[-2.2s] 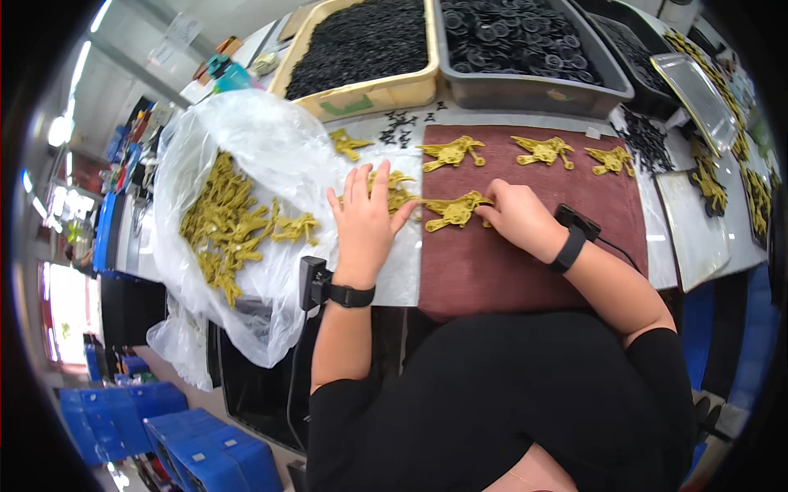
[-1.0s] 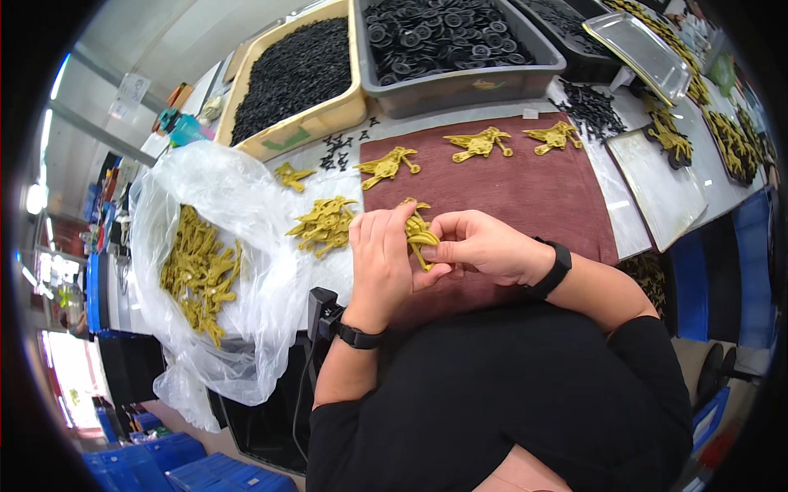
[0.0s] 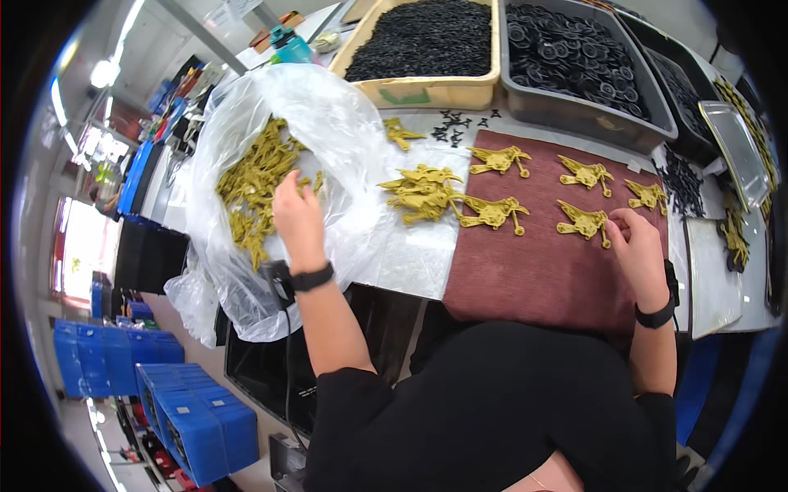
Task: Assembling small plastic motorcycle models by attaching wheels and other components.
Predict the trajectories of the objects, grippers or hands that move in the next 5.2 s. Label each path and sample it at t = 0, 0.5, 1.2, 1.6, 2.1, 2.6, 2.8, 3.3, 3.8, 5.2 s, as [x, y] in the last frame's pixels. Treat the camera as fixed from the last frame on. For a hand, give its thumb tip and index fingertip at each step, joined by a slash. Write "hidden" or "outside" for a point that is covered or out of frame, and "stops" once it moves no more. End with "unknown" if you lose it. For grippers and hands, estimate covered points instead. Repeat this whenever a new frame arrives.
yellow motorcycle body half: hidden [305, 179] [552, 244] [606, 245] [644, 237] stops
yellow motorcycle body half: hidden [302, 177] [527, 241] [514, 209] [413, 181] [413, 183] [413, 183] [413, 183] [413, 183] hidden
yellow motorcycle body half: hidden hidden hidden hidden hidden [291, 191] [281, 185] [483, 274] [477, 302] [487, 265]
yellow motorcycle body half: hidden hidden hidden hidden hidden [289, 190] [279, 184] [465, 280] [464, 305] [403, 223]
left hand: [312, 191]/[298, 174] [318, 193]/[298, 178] [526, 284]/[541, 219] [512, 221]/[513, 174] [417, 196]/[403, 155] [286, 198]/[288, 182] [284, 200]/[285, 179] [479, 309]/[488, 304] [440, 272]/[456, 265] [309, 209]/[292, 196]
right hand: [608, 225]/[613, 217] [594, 230]/[596, 224] [552, 254]/[547, 266] [601, 261]/[598, 266] [655, 243]/[653, 247] [675, 237]/[695, 212] [665, 229]/[680, 204] [518, 265]/[497, 284] [512, 295]/[498, 306] [510, 283]/[522, 243]

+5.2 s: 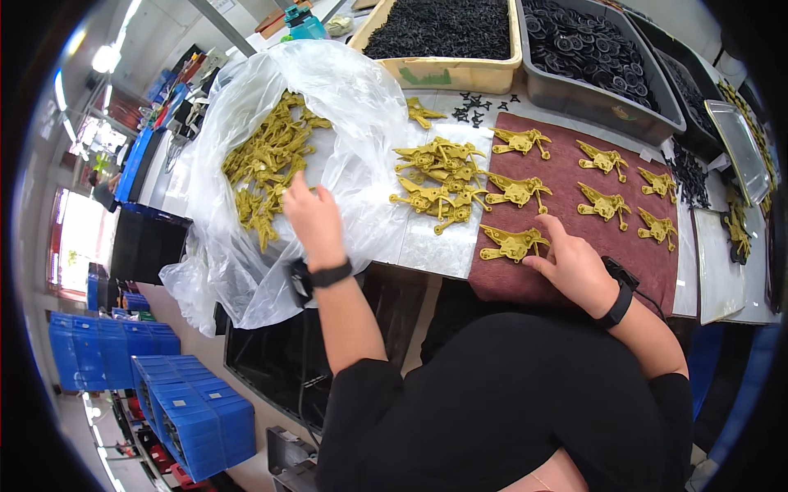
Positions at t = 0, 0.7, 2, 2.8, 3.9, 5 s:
yellow motorcycle body half: hidden [298, 176] [575, 264] [590, 252] [598, 261] [598, 261]
yellow motorcycle body half: hidden [294, 179] [578, 264] [419, 163] hidden hidden
left hand: [329, 182]/[312, 168] [297, 192]/[300, 179] [584, 278]/[587, 242] [422, 159]/[418, 138] [575, 246]/[587, 211] [386, 143]/[385, 130]
right hand: [535, 262]/[547, 224] [555, 242]/[556, 216] [579, 269]/[568, 278] [615, 269]/[603, 268] [605, 222]/[605, 224] [646, 222]/[644, 210]

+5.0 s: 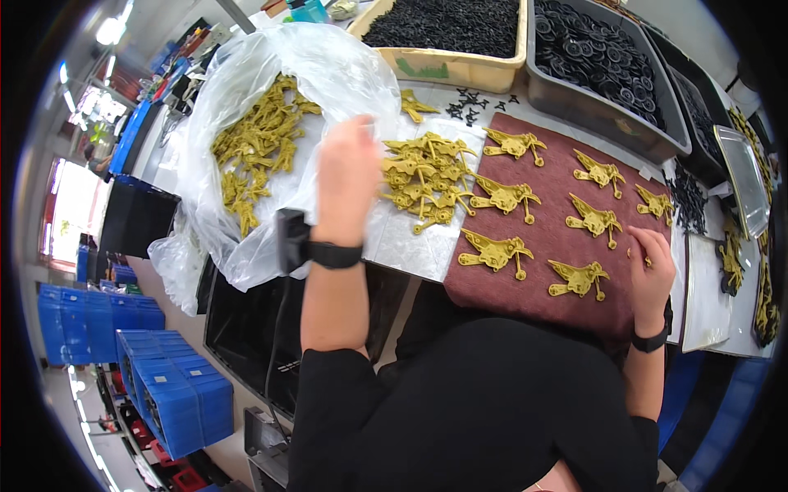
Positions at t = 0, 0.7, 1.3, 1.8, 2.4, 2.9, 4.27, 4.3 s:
yellow motorcycle body half: hidden [321, 138] [589, 286] [591, 291] [600, 293] [655, 279] [635, 301] [635, 301]
yellow motorcycle body half: hidden [319, 140] [593, 284] [594, 291] [598, 296] [393, 128] hidden hidden
left hand: [366, 138]/[366, 124] [327, 166]/[311, 132] [582, 318]/[615, 259] [594, 330]/[609, 268] [596, 338]/[619, 269] [410, 136]/[394, 102] [579, 301]/[613, 283] [584, 299]/[616, 280]
right hand: [637, 241]/[635, 229] [628, 251]/[626, 240] [599, 296]/[584, 297] [598, 308]/[585, 305] [612, 316]/[598, 311] [673, 303]/[662, 300] [694, 261]/[695, 255] [693, 253]/[694, 247]

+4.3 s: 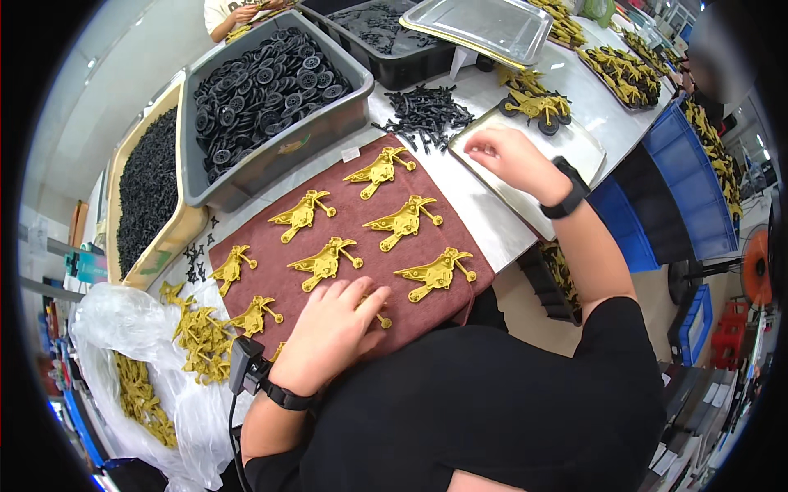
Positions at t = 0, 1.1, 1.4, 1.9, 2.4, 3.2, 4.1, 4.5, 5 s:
small black plastic handlebar: [470, 149] [383, 147] [385, 150] [382, 148] [382, 155] [382, 154] hidden hidden hidden
small black plastic handlebar: hidden hidden hidden hidden hidden hidden [322, 171] [301, 194] [303, 191]
left hand: [374, 329]/[385, 289] [378, 194]/[385, 170] [376, 196]/[386, 171] [379, 197]/[386, 172] [379, 194]/[385, 172] [379, 191]/[384, 176] [336, 241]/[317, 217] [338, 237]/[318, 216] [338, 234]/[318, 216]
right hand: [471, 155]/[467, 149] [391, 144]/[384, 139] [393, 146]/[386, 143] [390, 145]/[385, 141] [395, 145]/[386, 146] [392, 148]/[387, 144] [344, 166]/[338, 158] [316, 186]/[313, 182] [316, 185]/[312, 185]

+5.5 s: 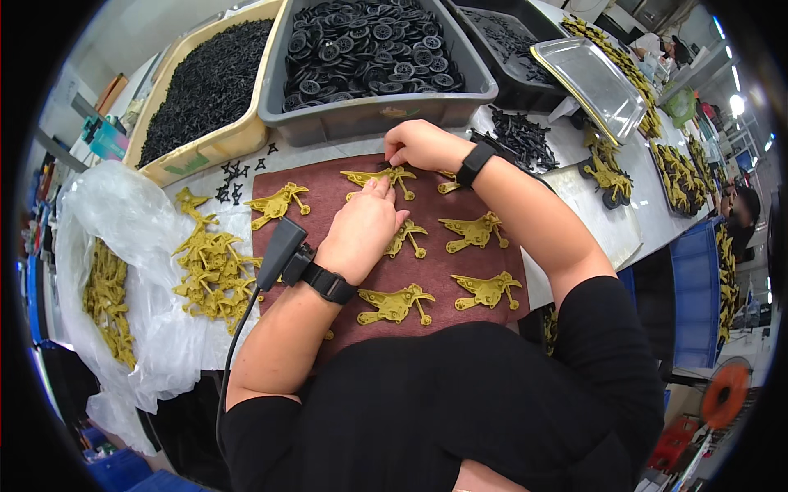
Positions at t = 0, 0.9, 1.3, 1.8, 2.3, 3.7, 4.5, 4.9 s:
small black plastic handlebar: hidden [516, 175] [501, 172] [430, 158] [283, 184] stops
left hand: [401, 215]/[386, 190] [343, 266]/[340, 226] [313, 273]/[304, 236] [303, 243]/[281, 209] [313, 234]/[292, 205] stops
right hand: [395, 160]/[393, 158] [509, 167]/[510, 161] [510, 170]/[507, 162] [450, 161]/[442, 154] [297, 180]/[296, 174] [294, 178]/[296, 176] [293, 185]/[302, 178] [289, 191]/[297, 178]

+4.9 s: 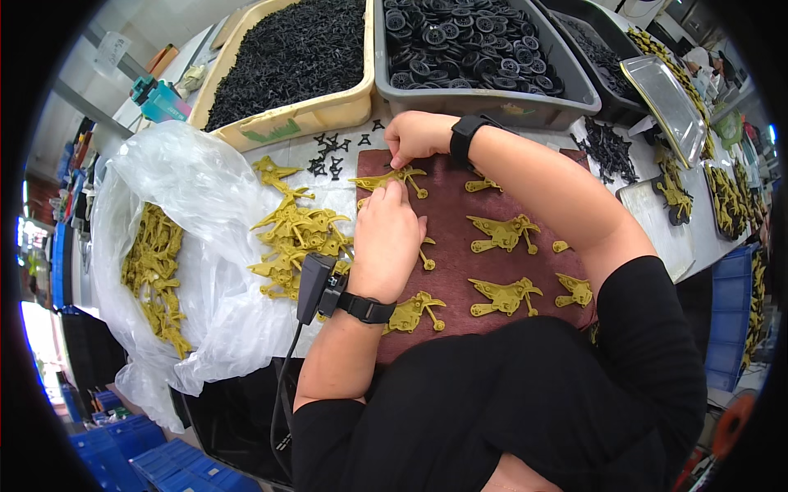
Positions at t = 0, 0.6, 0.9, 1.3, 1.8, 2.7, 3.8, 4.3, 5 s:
small black plastic handlebar: hidden hidden hidden [596, 179] [412, 217] [400, 231] hidden [408, 228] [408, 228]
small black plastic handlebar: hidden hidden hidden hidden hidden hidden hidden [603, 146] [593, 120]
left hand: [420, 221]/[403, 190] [418, 216]/[402, 189] [413, 218]/[399, 187] [435, 290]/[418, 256] [434, 291]/[407, 252] [435, 289]/[408, 254] [421, 287]/[399, 254] [445, 277]/[431, 244] [514, 283]/[511, 244]
right hand: [391, 171]/[400, 159] [420, 158]/[420, 151] [602, 159]/[599, 152] [597, 181]/[604, 175] [424, 218]/[419, 209] [416, 221]/[414, 222] [392, 237]/[403, 222] [604, 147]/[601, 143] [584, 131]/[582, 121]

